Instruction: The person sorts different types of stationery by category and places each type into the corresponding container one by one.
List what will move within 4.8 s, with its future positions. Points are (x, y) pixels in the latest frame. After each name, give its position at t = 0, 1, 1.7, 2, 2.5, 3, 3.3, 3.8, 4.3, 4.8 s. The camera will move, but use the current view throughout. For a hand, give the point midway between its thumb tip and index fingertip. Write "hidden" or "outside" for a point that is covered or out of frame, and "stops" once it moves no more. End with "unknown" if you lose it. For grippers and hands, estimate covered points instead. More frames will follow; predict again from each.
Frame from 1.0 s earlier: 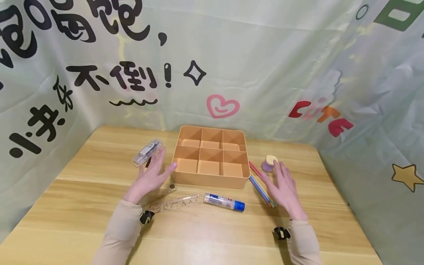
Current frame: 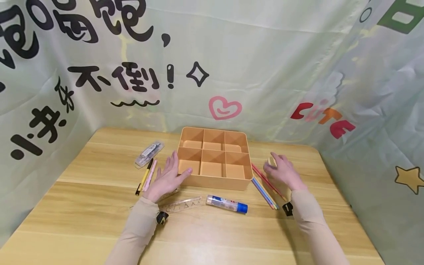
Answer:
purple and yellow pencil sharpener: (270, 163) (270, 164) (272, 157) (269, 153) (266, 149) (263, 146) (260, 144) (252, 142) (247, 142) (244, 143)
right hand: (272, 159) (274, 161) (276, 154) (274, 150) (273, 147) (269, 145) (265, 143) (258, 141) (252, 141) (248, 141)

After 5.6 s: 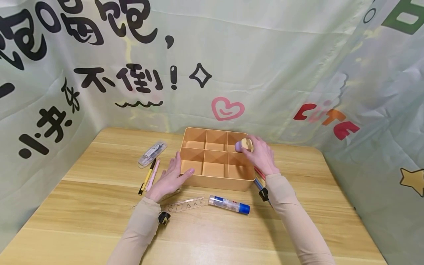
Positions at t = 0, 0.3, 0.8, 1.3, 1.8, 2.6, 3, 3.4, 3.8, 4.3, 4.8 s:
right hand: (248, 143) (249, 144) (249, 153) (247, 163) (240, 165) stops

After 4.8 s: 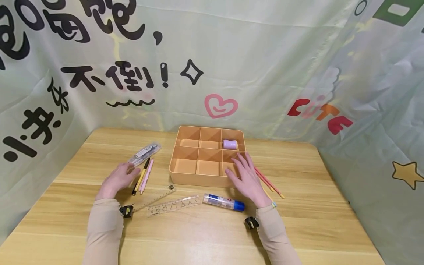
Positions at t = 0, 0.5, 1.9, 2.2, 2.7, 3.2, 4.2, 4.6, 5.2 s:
clear plastic compass case: (144, 154) (145, 153) (146, 153) (145, 153) (146, 153) (146, 153) (145, 149) (144, 144) (143, 140)
left hand: (140, 167) (140, 164) (138, 156) (142, 156) (145, 159) (145, 160) (143, 155) (142, 148) (143, 143)

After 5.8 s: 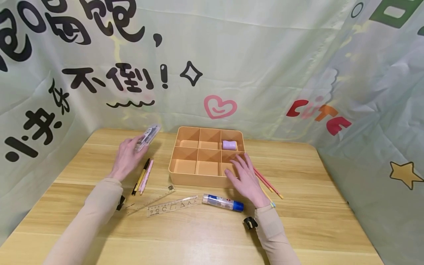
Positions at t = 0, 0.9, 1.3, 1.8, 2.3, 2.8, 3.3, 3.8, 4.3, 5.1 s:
clear plastic compass case: (147, 138) (158, 135) (164, 135) (167, 136) (173, 137) (176, 138) (179, 139) (180, 140) (182, 142) (187, 142)
left hand: (148, 141) (158, 140) (164, 140) (168, 141) (173, 142) (176, 143) (178, 144) (180, 146) (181, 146) (186, 146)

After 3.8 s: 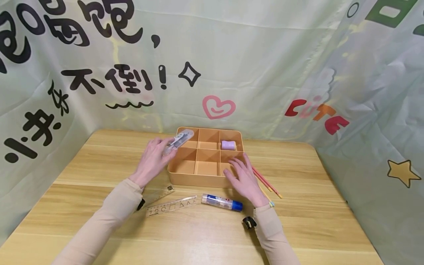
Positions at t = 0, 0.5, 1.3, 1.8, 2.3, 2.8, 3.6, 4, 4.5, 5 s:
clear plastic compass case: (179, 141) (181, 142) (186, 142) (190, 143) (196, 143) (202, 143) (206, 144) stops
left hand: (178, 146) (180, 146) (185, 146) (190, 146) (197, 146) (202, 144) (210, 148) (213, 158) (219, 186) (221, 194)

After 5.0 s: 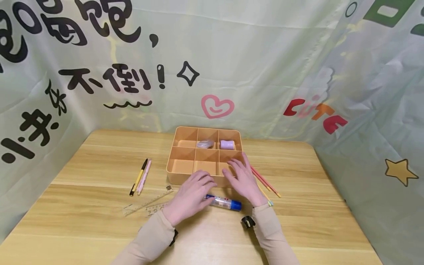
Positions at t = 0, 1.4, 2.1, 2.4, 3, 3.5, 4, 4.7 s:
clear glue bottle with blue cap: (221, 202) (222, 209) (222, 209) (221, 209) (218, 207) (216, 201) (214, 193) (213, 181)
left hand: (220, 194) (222, 210) (221, 209) (219, 209) (216, 208) (216, 202) (217, 197) (217, 187)

